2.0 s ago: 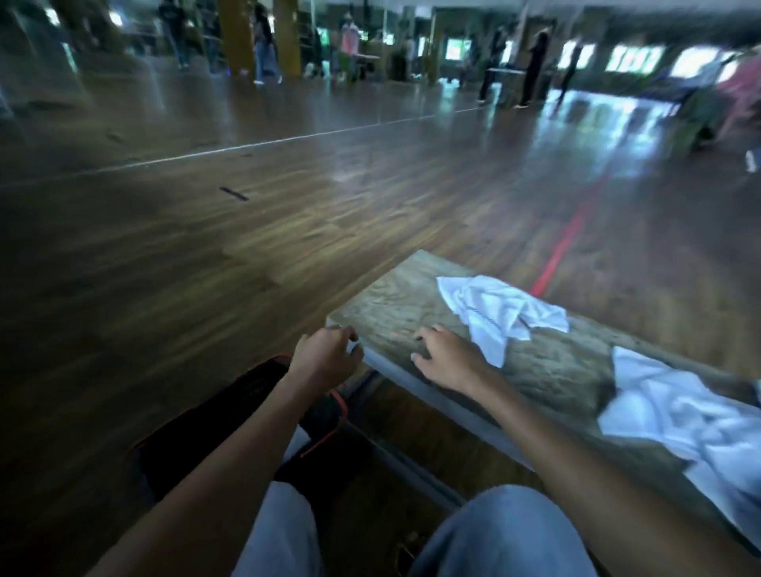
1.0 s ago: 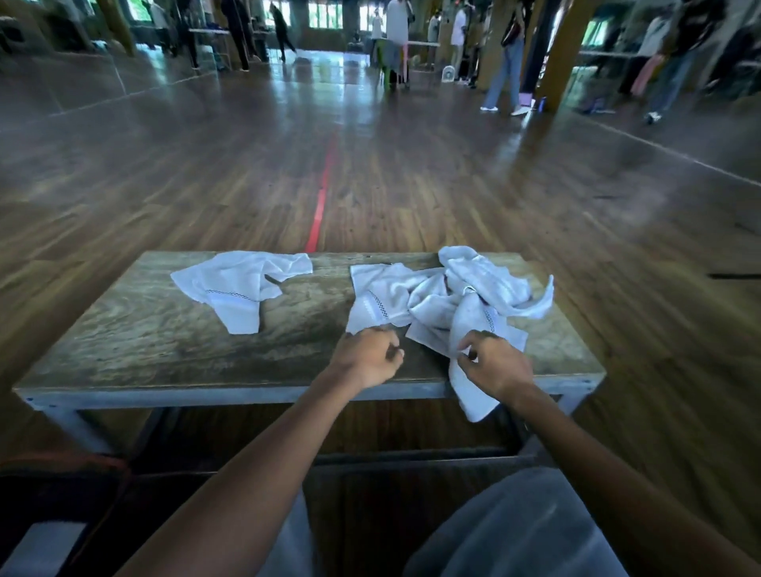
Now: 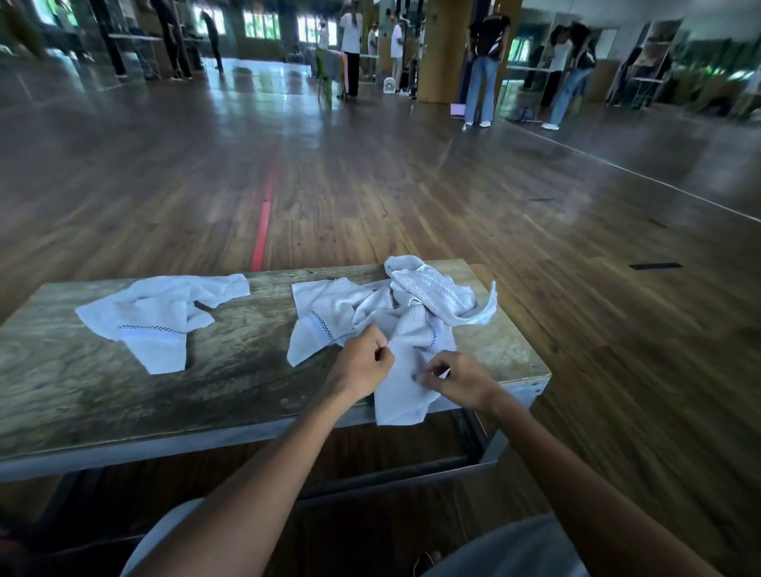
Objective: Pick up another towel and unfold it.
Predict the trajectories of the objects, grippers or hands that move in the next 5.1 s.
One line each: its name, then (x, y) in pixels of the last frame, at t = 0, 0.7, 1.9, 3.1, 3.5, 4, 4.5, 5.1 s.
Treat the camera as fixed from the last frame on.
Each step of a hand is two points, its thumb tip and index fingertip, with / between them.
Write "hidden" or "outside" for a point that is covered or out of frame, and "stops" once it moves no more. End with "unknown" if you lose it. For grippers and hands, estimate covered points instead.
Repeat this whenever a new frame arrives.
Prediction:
white towel with checkered stripe: (409, 351) (402, 333) (289, 244) (262, 293) (213, 285) (208, 315) (218, 257) (247, 66)
left hand: (387, 349)/(381, 354) (395, 322)/(375, 316) (137, 85)/(155, 93) (210, 100)/(217, 116) (126, 69)/(154, 67) (193, 154)/(189, 173) (76, 36)/(82, 60) outside
right hand: (417, 378)/(427, 379) (394, 276)/(393, 273) (332, 139)/(356, 143) (301, 186)/(314, 187) (274, 265)/(287, 272) (218, 281)/(239, 245) (317, 255)/(321, 258) outside

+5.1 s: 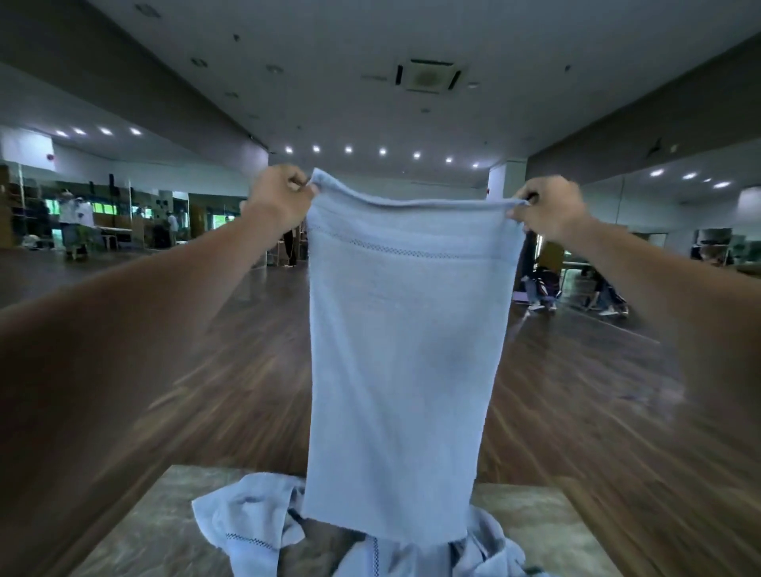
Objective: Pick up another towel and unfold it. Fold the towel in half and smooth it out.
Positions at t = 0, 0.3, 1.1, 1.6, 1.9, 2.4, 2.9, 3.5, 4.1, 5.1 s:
white towel with checkered stripe: (404, 363) (390, 357) (402, 379) (403, 400) (390, 405) (375, 497) (373, 576) (372, 547) (377, 564) (376, 567)
left hand: (315, 184)/(313, 194) (305, 186)/(302, 195) (312, 204)/(313, 206) (303, 260)/(305, 261) (301, 242)/(303, 243) (289, 404)/(290, 407) (285, 566)/(284, 573) (293, 502)/(296, 500) outside outside
right hand: (510, 214)/(513, 211) (502, 211)/(508, 209) (511, 229)/(508, 233) (507, 263)/(498, 265) (488, 252)/(480, 253) (479, 407)/(468, 411) (464, 553)/(456, 554) (461, 495)/(454, 495) outside outside

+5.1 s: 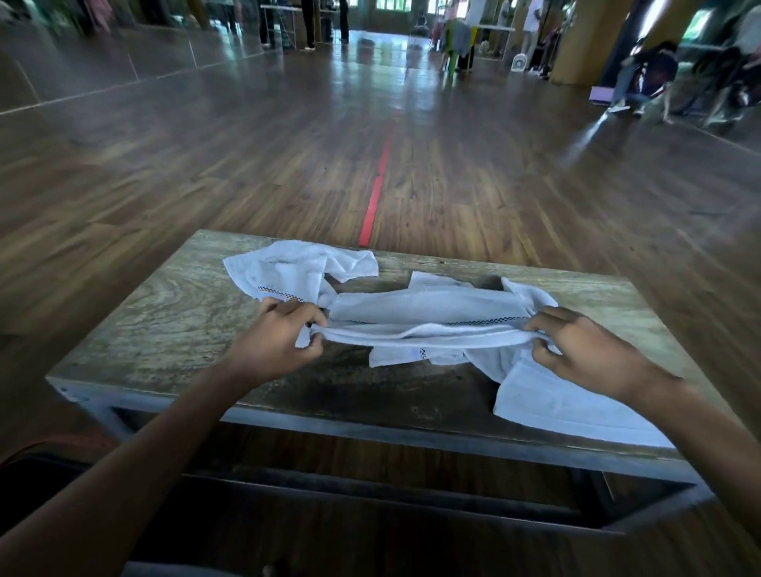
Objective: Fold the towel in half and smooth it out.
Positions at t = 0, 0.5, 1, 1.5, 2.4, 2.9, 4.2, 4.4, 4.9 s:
white towel with checkered stripe: (426, 319) (426, 351) (425, 351) (426, 351) (435, 317) (483, 215) (431, 357) (432, 359) (430, 329)
left hand: (319, 335)/(321, 329) (318, 390)/(323, 382) (319, 377)/(323, 373) (315, 393)/(322, 391) (304, 298)/(299, 298) (295, 10)/(310, 26) (318, 301)/(326, 295) (315, 383)/(318, 381) (319, 260)/(325, 252)
right hand: (537, 342)/(527, 336) (524, 394)/(514, 392) (525, 385)/(525, 387) (523, 405)/(524, 398) (560, 318)/(559, 313) (719, 58)/(710, 65) (563, 339)/(554, 335) (548, 401)/(541, 395) (557, 275)/(547, 272)

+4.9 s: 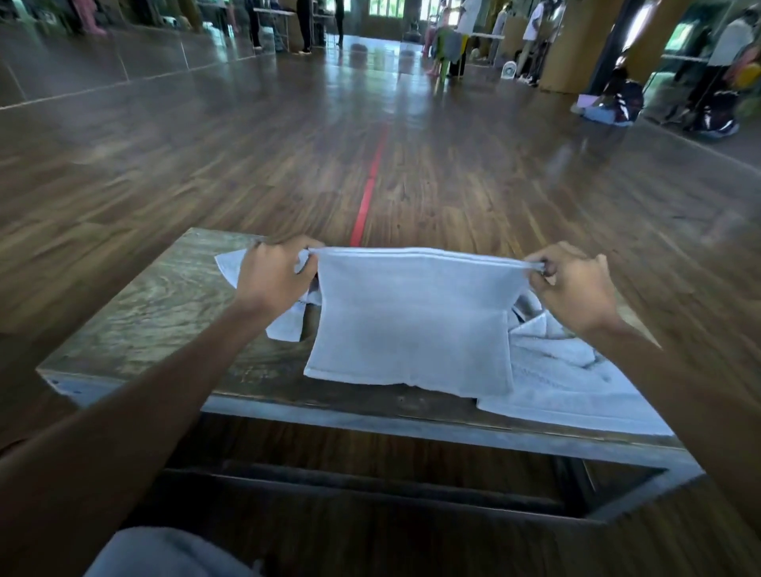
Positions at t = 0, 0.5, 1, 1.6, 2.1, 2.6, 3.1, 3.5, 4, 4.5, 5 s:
white towel with checkered stripe: (416, 321) (412, 350) (412, 353) (412, 340) (410, 359) (409, 367) (408, 359) (435, 278) (433, 279) (425, 326) (418, 360)
left hand: (309, 254)/(315, 247) (304, 365)/(309, 360) (307, 380)/(309, 374) (303, 340)/(305, 333) (295, 380)/(303, 375) (304, 414)/(293, 392) (302, 374)/(287, 366) (304, 221)/(300, 214) (281, 205)/(281, 199) (300, 270)/(303, 267) (303, 298)/(312, 295)
right hand: (535, 270)/(527, 267) (511, 390)/(506, 387) (508, 408)/(506, 401) (516, 364)/(513, 351) (513, 407)/(508, 391) (498, 422)/(506, 407) (523, 391)/(520, 388) (579, 242)/(578, 243) (595, 233)/(590, 232) (557, 294)/(552, 293) (536, 313)/(530, 315)

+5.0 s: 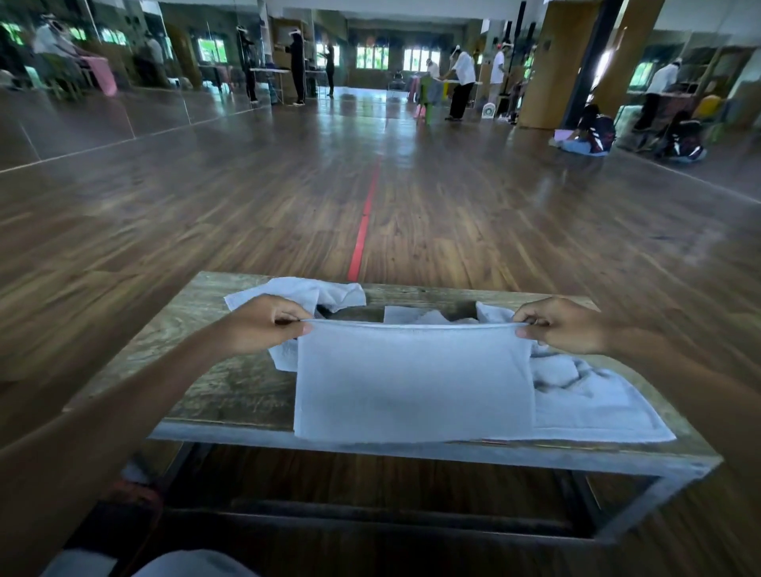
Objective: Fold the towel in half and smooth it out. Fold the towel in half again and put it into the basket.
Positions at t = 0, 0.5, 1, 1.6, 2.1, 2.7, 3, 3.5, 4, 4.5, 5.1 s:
white towel with checkered stripe: (414, 381) (407, 391) (406, 392) (406, 392) (399, 393) (398, 390) (389, 380) (367, 381) (364, 396) (364, 399) (355, 398)
left hand: (309, 329)/(316, 326) (318, 338)/(319, 339) (378, 391)/(354, 367) (399, 374)/(389, 364) (516, 435)/(487, 416) (499, 415)/(489, 417) (456, 381)/(465, 377) (353, 384)/(336, 386) (312, 398)/(303, 413) (312, 412)/(301, 415) (301, 406)/(291, 408)
right hand: (516, 332)/(511, 334) (491, 336)/(491, 325) (425, 395)/(440, 372) (499, 335)/(503, 334) (482, 342)/(468, 339) (481, 345)/(478, 347) (466, 321)/(459, 320) (369, 323)/(365, 319) (319, 354)/(321, 354) (318, 362)/(329, 356) (324, 349)/(332, 351)

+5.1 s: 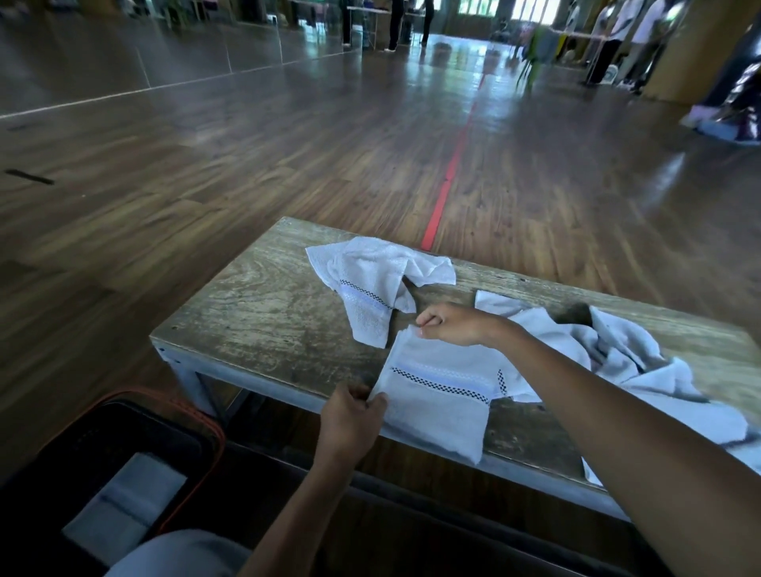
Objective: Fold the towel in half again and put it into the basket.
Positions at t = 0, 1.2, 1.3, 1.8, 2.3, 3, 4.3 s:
white towel with checkered stripe: (436, 390) (492, 412) (491, 410) (496, 406) (493, 400) (496, 402) (500, 400)
left hand: (384, 391)/(372, 391) (448, 343)/(447, 342) (452, 340)/(451, 339) (441, 335)/(429, 336) (422, 439)/(429, 432) (439, 422)/(433, 446) (522, 423)/(504, 371)
right hand: (414, 330)/(419, 332) (529, 364)/(544, 376) (531, 363)/(555, 377) (526, 361)/(529, 352) (463, 397)/(480, 348) (456, 394)/(470, 352) (550, 437)/(540, 447)

